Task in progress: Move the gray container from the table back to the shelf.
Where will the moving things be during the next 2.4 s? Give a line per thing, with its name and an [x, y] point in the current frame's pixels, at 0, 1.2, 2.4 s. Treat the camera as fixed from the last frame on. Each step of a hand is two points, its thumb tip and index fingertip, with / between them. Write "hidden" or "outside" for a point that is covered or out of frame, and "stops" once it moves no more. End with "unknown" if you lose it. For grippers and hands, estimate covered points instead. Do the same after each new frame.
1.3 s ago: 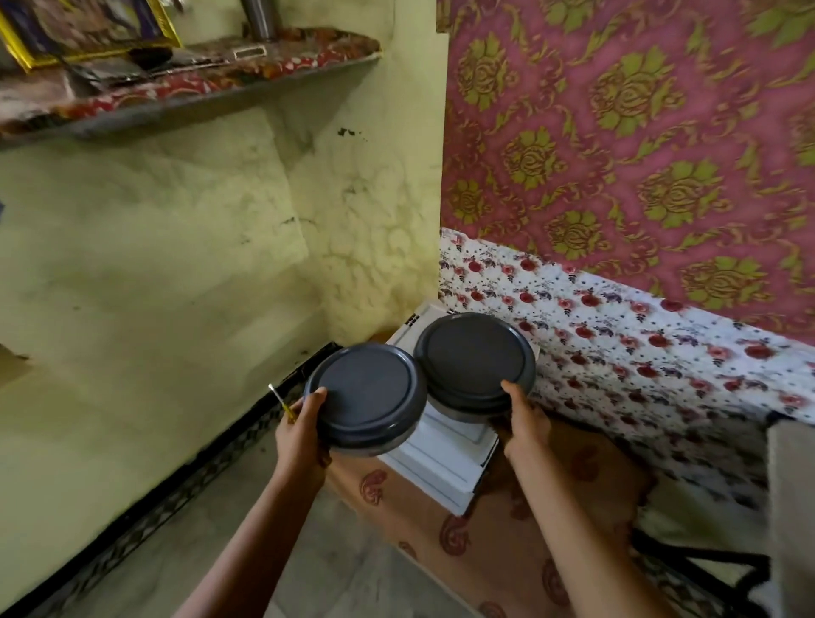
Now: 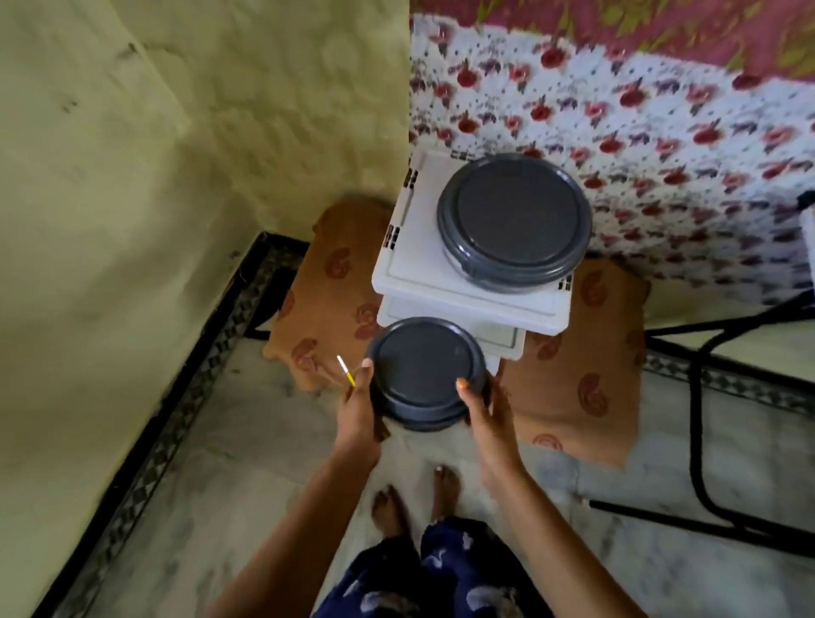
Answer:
round gray lidded container: [425, 371] [452, 319] hidden
small yellow-handled tool: [346, 372] [390, 316] [421, 206]
white plastic drawer: [466, 335] [450, 334] [468, 308]
left hand: [369, 359]/[383, 372] [407, 316]/[410, 309] [413, 230]/[416, 230]
right hand: [455, 381]/[464, 366] [474, 338]/[487, 333] [508, 238]/[522, 219]

